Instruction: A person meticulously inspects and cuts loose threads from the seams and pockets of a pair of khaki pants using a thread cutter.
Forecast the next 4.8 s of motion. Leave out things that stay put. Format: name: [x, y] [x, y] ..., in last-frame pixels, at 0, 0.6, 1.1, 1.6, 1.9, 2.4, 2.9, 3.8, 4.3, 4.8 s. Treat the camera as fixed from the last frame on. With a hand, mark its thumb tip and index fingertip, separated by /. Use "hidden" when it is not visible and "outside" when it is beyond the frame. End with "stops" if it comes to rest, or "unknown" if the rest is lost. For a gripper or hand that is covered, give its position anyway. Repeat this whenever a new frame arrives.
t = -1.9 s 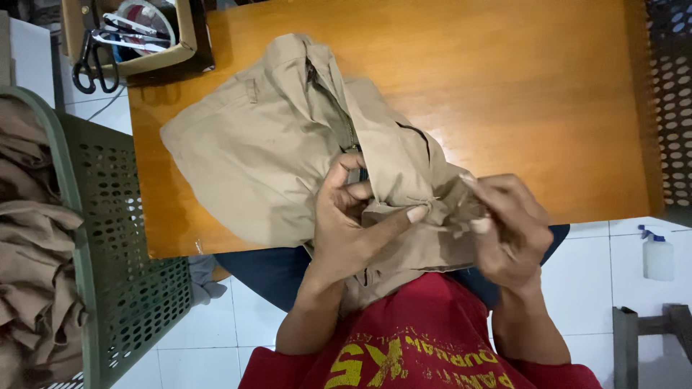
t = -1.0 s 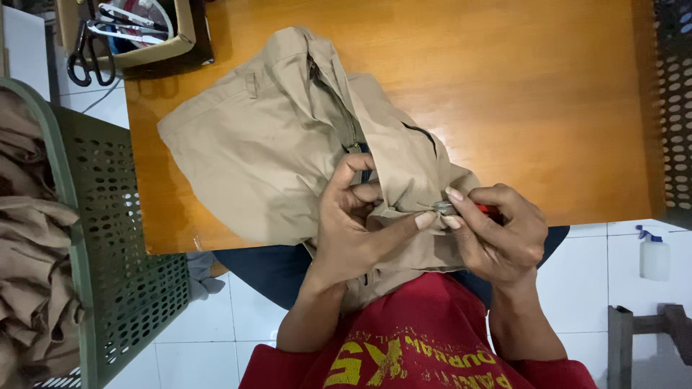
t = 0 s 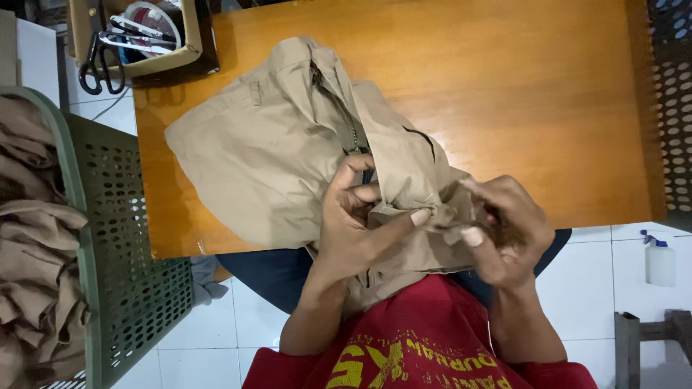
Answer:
red thread cutter: [478, 219] [462, 220] [516, 259] [471, 208] [486, 203] [462, 207] [514, 259] [445, 262] [455, 235] [455, 240]
left hand: [427, 219]/[392, 165] [422, 210]/[392, 157] [387, 176]/[366, 140] [354, 155]/[350, 130] [341, 163]/[338, 139] [339, 178]/[341, 160] [379, 204]/[357, 182] [374, 178]/[376, 157] [397, 204]/[383, 164] [406, 224]/[387, 172]
right hand: [464, 224]/[469, 184] [444, 192]/[437, 190] [481, 277]/[481, 263] [426, 204]/[427, 178] [443, 200]/[444, 173] [422, 206]/[422, 198] [483, 273]/[483, 267] [421, 230]/[421, 227] [416, 207]/[416, 195] [425, 206]/[420, 204]

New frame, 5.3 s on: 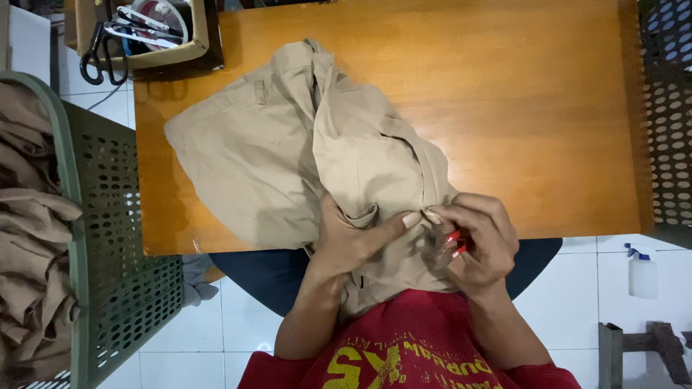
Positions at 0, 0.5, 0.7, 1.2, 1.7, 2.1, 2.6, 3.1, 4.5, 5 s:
red thread cutter: [453, 244] [474, 221] [469, 222] [470, 223] [469, 222] [471, 222] [471, 222] [470, 220] [493, 241] [508, 240]
left hand: [416, 223]/[395, 172] [422, 220]/[395, 178] [414, 218]/[392, 171] [435, 230]/[413, 182] [430, 225]/[414, 177] [433, 221]/[414, 178] [434, 220]/[411, 183] [433, 219]/[418, 184] [426, 216]/[401, 174] [415, 217]/[418, 217]
right hand: [435, 209]/[433, 208] [451, 196]/[452, 190] [459, 211]/[449, 191] [461, 216]/[457, 198] [461, 218]/[460, 203] [468, 220]/[467, 206] [468, 221]/[468, 207] [467, 223]/[468, 206] [465, 225]/[466, 232] [499, 244]/[496, 213]

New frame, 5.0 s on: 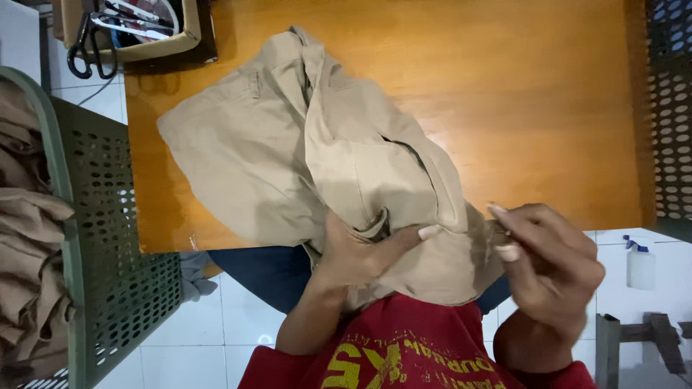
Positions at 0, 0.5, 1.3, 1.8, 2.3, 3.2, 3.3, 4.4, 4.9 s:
red thread cutter: [510, 240] [495, 250] [494, 249] [492, 244] [516, 295] [488, 214] [482, 218] [477, 240] [478, 239]
left hand: [414, 216]/[417, 216] [376, 211]/[436, 250] [406, 223]/[438, 241] [378, 203]/[437, 243] [439, 235]/[417, 207] [412, 226]/[402, 189] [421, 232]/[409, 189] [430, 231]/[410, 190] [429, 225]/[409, 187]
right hand: [501, 244]/[498, 211] [486, 254]/[487, 237] [483, 242]/[490, 236] [484, 240]/[489, 234] [510, 309]/[489, 296] [452, 203]/[456, 191] [452, 207]/[454, 195] [465, 238]/[467, 231] [466, 235]/[468, 230]

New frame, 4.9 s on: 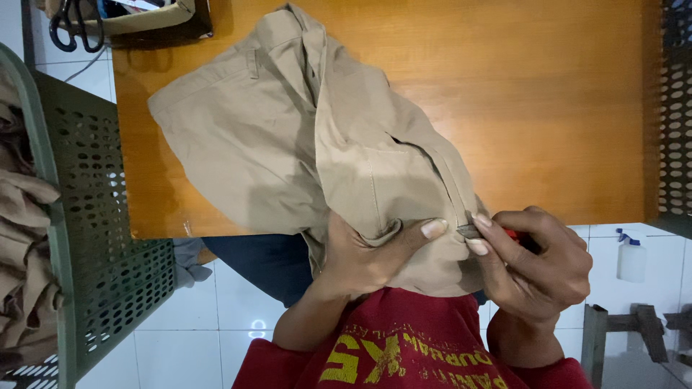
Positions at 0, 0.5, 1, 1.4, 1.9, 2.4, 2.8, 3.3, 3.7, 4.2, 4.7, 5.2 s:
khaki pants: [334, 155] [334, 153] [336, 157] [334, 161] [336, 160] [335, 158] [338, 161] [348, 153] [344, 161] stops
red thread cutter: [489, 232] [488, 230] [476, 189] [456, 193] [466, 193] [489, 204] [475, 185] [421, 210] [448, 217] [473, 185] [481, 164] [481, 149]
left hand: [443, 219]/[423, 178] [440, 216]/[418, 175] [421, 209]/[414, 177] [403, 221]/[398, 178] [405, 196]/[405, 165] [404, 202]/[402, 191] [397, 233]/[393, 193] [396, 164]/[370, 144] [384, 182]/[367, 156] [384, 172]/[372, 151] [370, 178]/[365, 173] [383, 174]/[281, 93]
right hand: [476, 228]/[479, 224] [474, 223]/[479, 221] [439, 189]/[448, 166] [426, 201]/[428, 179] [452, 189]/[451, 186] [462, 184]/[466, 200] [441, 190]/[442, 177] [410, 199]/[416, 196] [432, 201]/[436, 187] [459, 175]/[449, 164] [459, 165]/[452, 169] [461, 161]/[448, 166]

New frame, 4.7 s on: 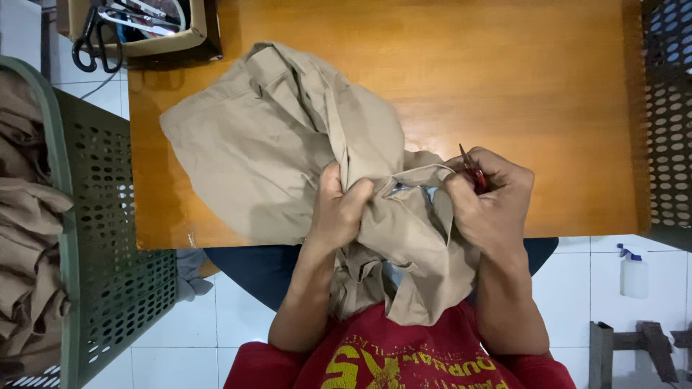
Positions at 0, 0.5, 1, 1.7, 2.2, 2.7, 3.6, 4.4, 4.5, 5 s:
khaki pants: [348, 168] [345, 168] [324, 168] [323, 168] [325, 167] [323, 169] [322, 170] [330, 168] stops
red thread cutter: [474, 173] [474, 159] [491, 144] [488, 150] [481, 218] [469, 234] [461, 238] [467, 210] [474, 204] [481, 238]
left hand: [369, 187]/[365, 182] [381, 181]/[287, 107] [386, 185]/[399, 176] [402, 185]/[406, 190] [409, 182]/[410, 195] [408, 189]/[411, 198] [407, 194]/[418, 200] [414, 183]/[424, 192] [412, 183]/[421, 191] [414, 191]/[423, 197]
right hand: [454, 174]/[447, 178] [455, 171]/[443, 175] [455, 158]/[452, 162] [443, 158]/[443, 150] [448, 206]/[429, 186] [423, 192]/[418, 196] [450, 221]/[425, 196] [443, 184]/[435, 192] [447, 182]/[441, 191] [451, 206]/[447, 204]

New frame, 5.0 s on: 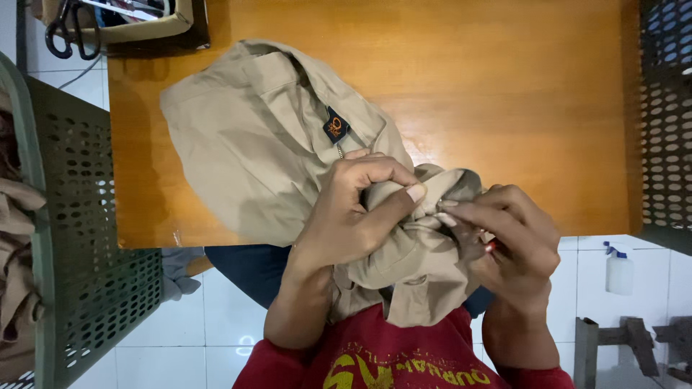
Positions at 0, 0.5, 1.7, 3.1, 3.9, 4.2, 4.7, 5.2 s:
red thread cutter: [484, 243] [480, 250] [485, 256] [475, 208] [479, 210] [477, 208] [472, 208] [482, 207]
left hand: [416, 194]/[425, 200] [421, 209]/[422, 223] [434, 199]/[436, 203] [424, 181]/[430, 185] [417, 182]/[427, 188] [423, 185]/[425, 192] [423, 186]/[424, 191] [418, 184]/[425, 188]
right hand: [453, 209]/[449, 207] [451, 222]/[446, 222] [456, 219]/[458, 206] [464, 208]/[467, 192] [473, 205]/[473, 195] [464, 210]/[465, 193] [455, 205]/[459, 192] [477, 198]/[474, 191]

